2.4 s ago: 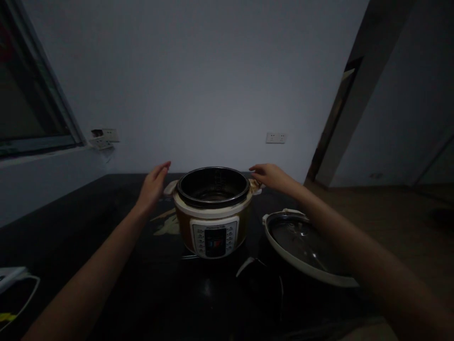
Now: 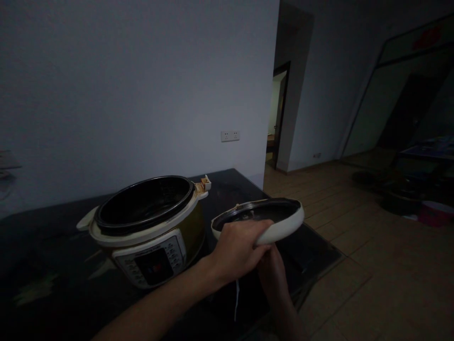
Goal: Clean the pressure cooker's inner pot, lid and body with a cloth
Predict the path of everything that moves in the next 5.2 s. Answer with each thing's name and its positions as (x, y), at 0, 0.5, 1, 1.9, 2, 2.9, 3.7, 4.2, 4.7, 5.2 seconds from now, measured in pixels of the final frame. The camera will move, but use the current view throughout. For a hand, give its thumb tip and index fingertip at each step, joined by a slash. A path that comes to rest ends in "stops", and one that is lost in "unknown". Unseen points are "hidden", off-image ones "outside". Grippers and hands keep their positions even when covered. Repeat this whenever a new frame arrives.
cream and brown pressure cooker lid: (258, 220) (292, 251) (234, 183) (168, 172) (168, 177) (159, 193) (161, 199) (162, 201) stops
left hand: (268, 245)/(274, 226) outside/(330, 333) (199, 250)/(183, 216) (64, 206)/(71, 194) (76, 204)/(83, 194) (73, 202)/(88, 191) (84, 204)/(94, 194) (91, 204)/(98, 194) (93, 204)/(104, 195) (86, 203)/(101, 196)

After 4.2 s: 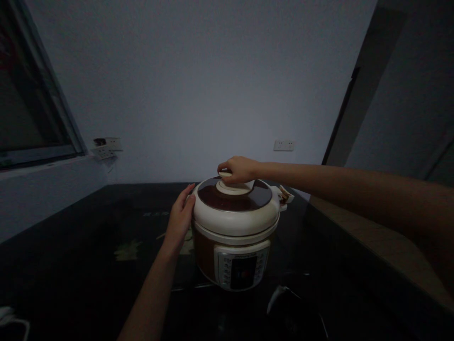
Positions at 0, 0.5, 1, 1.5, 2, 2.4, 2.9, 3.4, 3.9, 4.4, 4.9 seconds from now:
right hand: (224, 181)/(219, 175) (224, 182)/(219, 176) (215, 180)/(224, 172) (215, 175)/(223, 173) (216, 176)/(224, 174) (216, 176)/(224, 175) (216, 177)/(225, 175) stops

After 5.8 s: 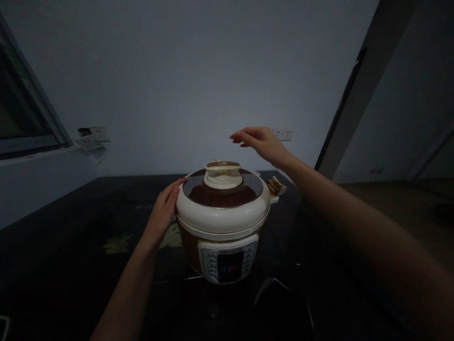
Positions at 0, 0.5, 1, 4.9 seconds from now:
brown and cream pressure cooker body: (221, 247) (221, 247) (223, 247) (231, 231)
cream and brown pressure cooker lid: (223, 199) (223, 199) (222, 199) (236, 195)
left hand: (180, 185)/(186, 180) (181, 184)/(186, 180) (171, 189)/(169, 181) (196, 199)/(203, 195)
right hand: (236, 134)/(230, 141) (287, 181)/(285, 181) (277, 204)/(271, 198) unknown

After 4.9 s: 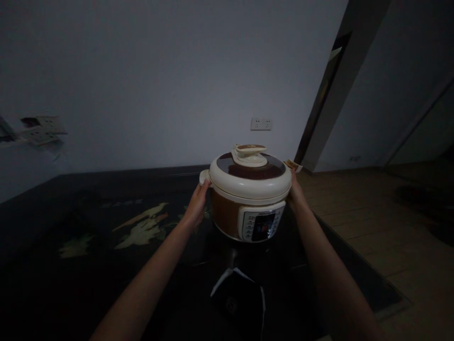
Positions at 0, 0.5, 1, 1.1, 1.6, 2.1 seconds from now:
dark cloth with white edge: (238, 300) (238, 300) (248, 303) (257, 300) (271, 285) (269, 282)
left hand: (208, 180)/(212, 178) (223, 262)/(229, 254) (241, 291)/(247, 280) (250, 287)/(250, 279) (259, 280)/(267, 262) (269, 295)/(266, 263)

